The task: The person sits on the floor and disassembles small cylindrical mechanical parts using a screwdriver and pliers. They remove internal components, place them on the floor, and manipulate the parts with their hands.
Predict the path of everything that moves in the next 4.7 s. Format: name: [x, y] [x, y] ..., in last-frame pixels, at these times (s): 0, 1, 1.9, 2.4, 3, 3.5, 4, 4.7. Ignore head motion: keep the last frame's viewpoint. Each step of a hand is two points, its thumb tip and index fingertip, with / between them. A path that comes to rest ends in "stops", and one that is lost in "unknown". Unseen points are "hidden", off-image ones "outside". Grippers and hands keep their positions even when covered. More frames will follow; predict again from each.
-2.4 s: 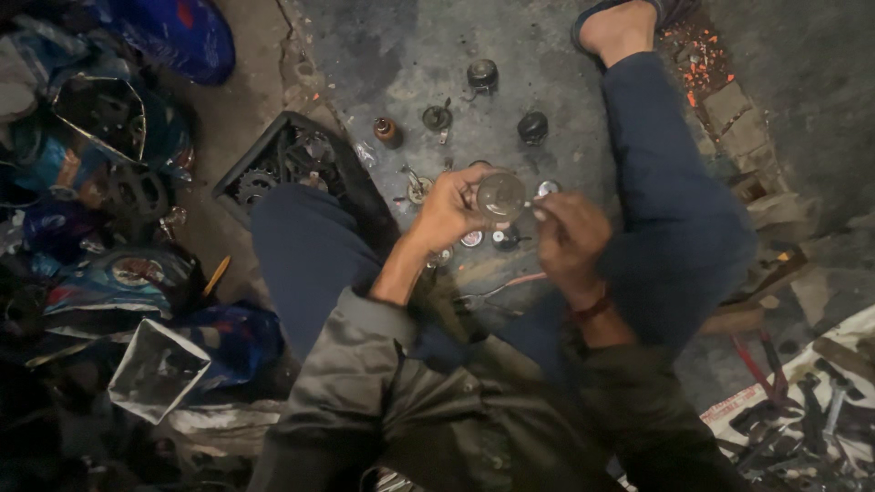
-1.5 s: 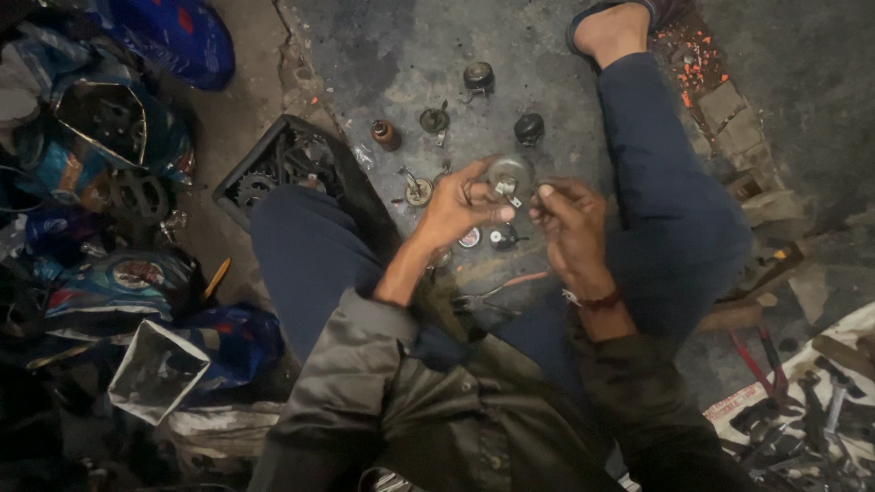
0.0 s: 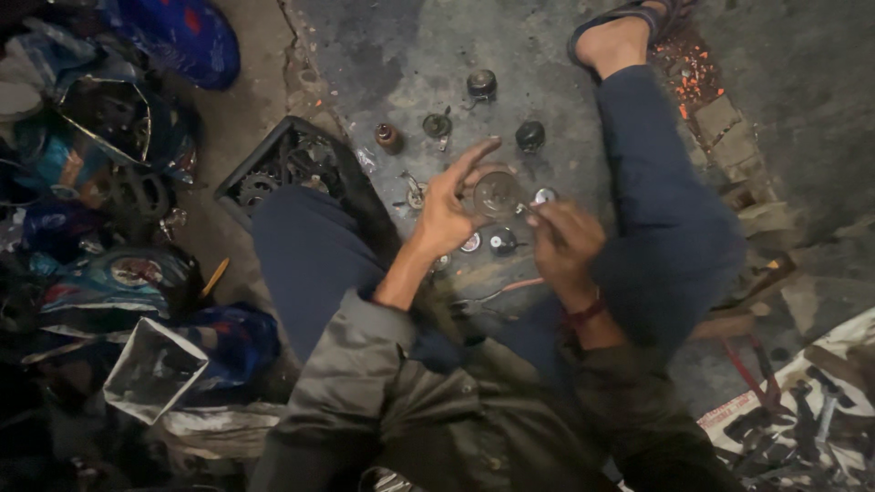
round metal bell base: [496, 194] [500, 197] [505, 193] [507, 193] [508, 196] [507, 197] [509, 191] [401, 153]
left hand: [509, 218]/[495, 139] [510, 228]/[495, 146] [514, 218]/[497, 180] [512, 220]/[505, 189] [518, 223]/[499, 187] [511, 221]/[501, 165] [511, 216]/[505, 161] [416, 179]/[389, 123]
right hand: [536, 213]/[538, 210] [541, 215]/[542, 212] [544, 208]/[545, 206] [547, 202]/[544, 200] [548, 201]/[550, 198] [560, 210]/[550, 203] [526, 211]/[529, 193] [484, 243]/[487, 228]

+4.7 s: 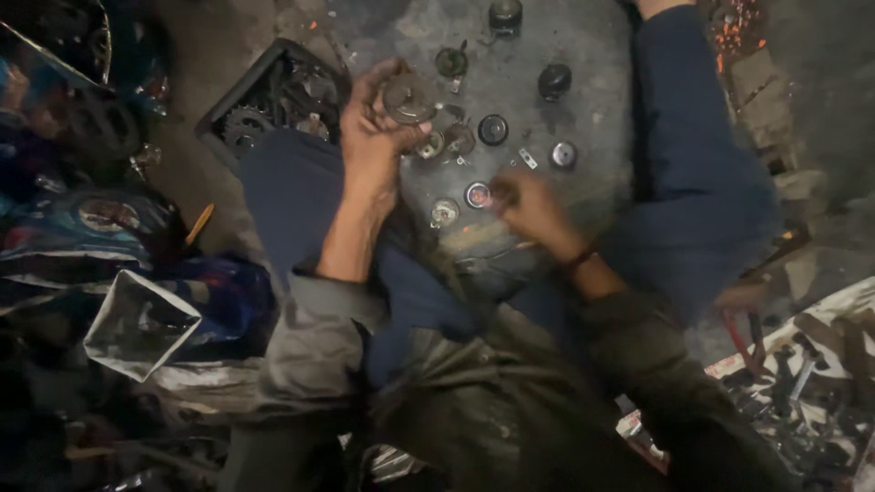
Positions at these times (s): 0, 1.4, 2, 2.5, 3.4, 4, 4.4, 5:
round metal bell base: [409, 98] [415, 118] [429, 133] [449, 106] [406, 106] [559, 137] [531, 147] [486, 113]
red-handled screwdriver: hidden hidden outside outside outside [681, 479] [671, 391] [584, 250]
left hand: [425, 129]/[396, 62] [421, 84]/[431, 78] [449, 105]/[456, 107] [468, 96]/[476, 103] [422, 73]/[444, 87] [557, 169]/[580, 100] [535, 183]/[561, 113] [499, 141]/[508, 57]
right hand: [488, 203]/[492, 188] [608, 180]/[619, 175] [608, 350]/[636, 354] [622, 367]/[650, 375] [623, 436]/[645, 449] [634, 377]/[668, 386] [675, 360]/[725, 359] [551, 246]/[569, 200]

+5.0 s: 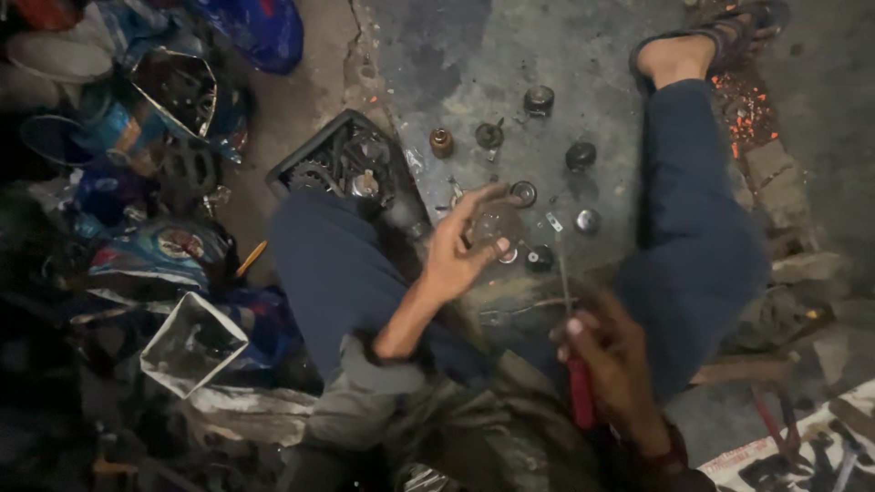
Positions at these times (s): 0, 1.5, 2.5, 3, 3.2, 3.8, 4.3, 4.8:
round metal bell base: [494, 225] [516, 225] [499, 214] [484, 211] [484, 208] [498, 209] stops
red-handled screwdriver: [574, 342] [556, 174] [667, 226] [677, 228] [681, 229] [700, 232] [636, 128] [580, 165]
left hand: [508, 245]/[502, 183] [556, 253]/[524, 196] [541, 235]/[501, 196] [528, 231]/[489, 199] [531, 229]/[484, 182] [541, 229]/[502, 178] [546, 235]/[495, 185] [545, 237]/[484, 174]
right hand: [572, 322]/[581, 278] [552, 214]/[555, 202] [716, 224]/[705, 208] [644, 231]/[648, 214] [660, 261]/[642, 250] [610, 213]/[600, 198] [603, 180]/[595, 176] [565, 204]/[571, 188]

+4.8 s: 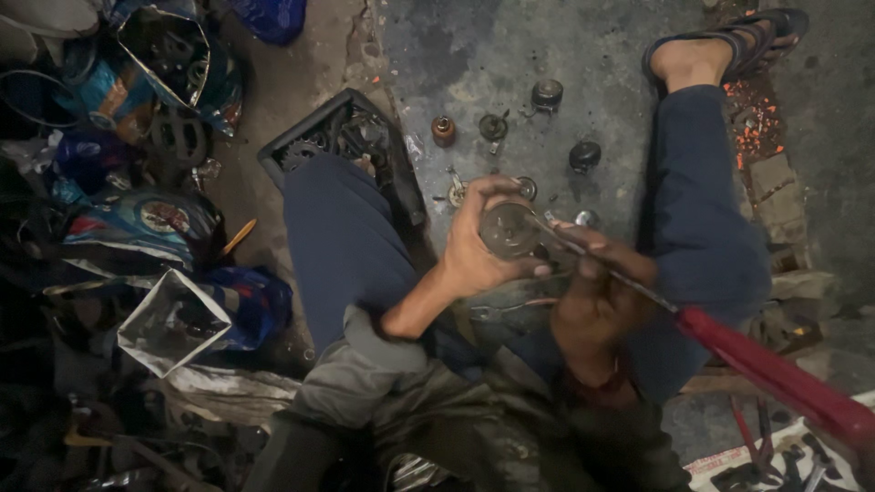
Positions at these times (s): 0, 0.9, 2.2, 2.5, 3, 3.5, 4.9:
round metal bell base: [510, 230] [516, 227] [495, 220] [500, 232] [514, 254] [517, 261] [527, 259]
red-handled screwdriver: [677, 312] [663, 298] [658, 248] [634, 298] [634, 318] [633, 317] [671, 342]
left hand: [547, 271]/[511, 183] [542, 266]/[535, 203] [530, 226]/[523, 212] [533, 246]/[529, 227] [543, 272]/[547, 248] [541, 280]/[546, 264] [545, 296]/[547, 234]
right hand: [588, 259]/[598, 242] [584, 245]/[585, 238] [651, 278]/[628, 219] [700, 345]/[689, 316] [657, 339]/[639, 315] [655, 356]/[642, 314] [690, 380]/[690, 339]

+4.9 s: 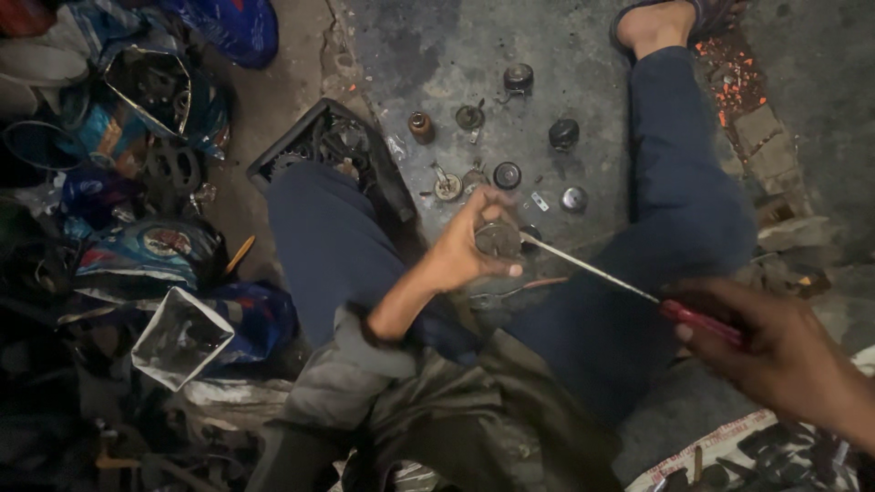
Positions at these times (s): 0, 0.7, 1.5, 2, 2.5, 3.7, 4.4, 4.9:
round metal bell base: [498, 239] [491, 222] [496, 223] [498, 222] [493, 220] [491, 225] [496, 226] [498, 228]
red-handled screwdriver: [654, 299] [633, 294] [628, 295] [637, 298] [633, 288] [602, 278] stops
left hand: [520, 271]/[514, 211] [511, 248]/[505, 208] [519, 249]/[522, 210] [518, 249]/[523, 210] [517, 243]/[516, 203] [484, 197]/[508, 216] stops
right hand: [676, 334]/[672, 294] [653, 328]/[653, 286] [661, 336]/[645, 299] [673, 343]/[648, 313] [673, 336]/[651, 299] [640, 311]/[611, 278] [652, 323]/[615, 284] [660, 328]/[619, 285]

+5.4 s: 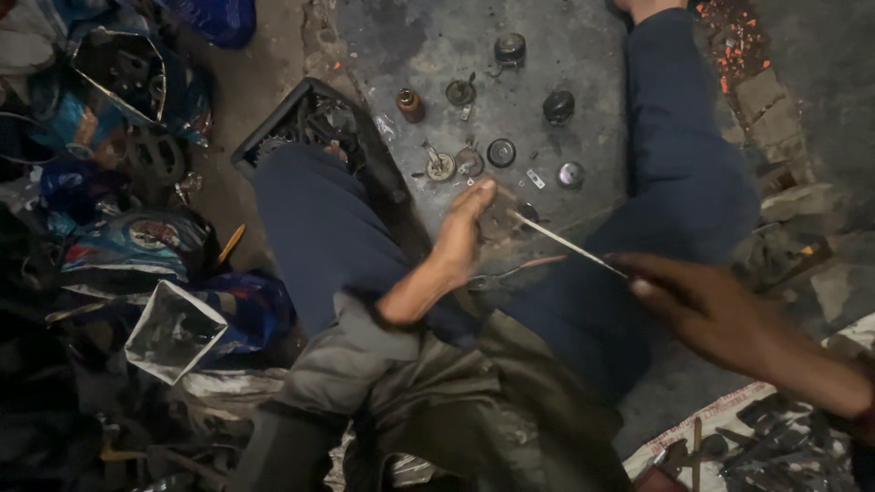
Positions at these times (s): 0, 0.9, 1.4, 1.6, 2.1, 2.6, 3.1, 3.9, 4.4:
round metal bell base: [498, 213] [498, 215] [501, 223] [503, 223] [493, 230] [468, 198] [469, 204] [468, 197] [463, 187]
red-handled screwdriver: [615, 271] [596, 261] [600, 265] [600, 263] [600, 261] [657, 246] [644, 265] [615, 266] [617, 235]
left hand: [485, 184]/[507, 192] [493, 196]/[504, 213] [500, 203]/[509, 222] [500, 203]/[511, 222] [480, 203]/[494, 209] [438, 169]/[481, 172] [451, 171]/[479, 182] [446, 166]/[482, 180] [435, 162]/[468, 163]
right hand: [625, 286]/[608, 253] [627, 301]/[596, 258] [630, 296]/[614, 270] [628, 297]/[603, 261] [676, 322]/[621, 261] [674, 296]/[680, 243] [663, 307]/[669, 261] [639, 309]/[637, 282] [644, 270]/[654, 236]

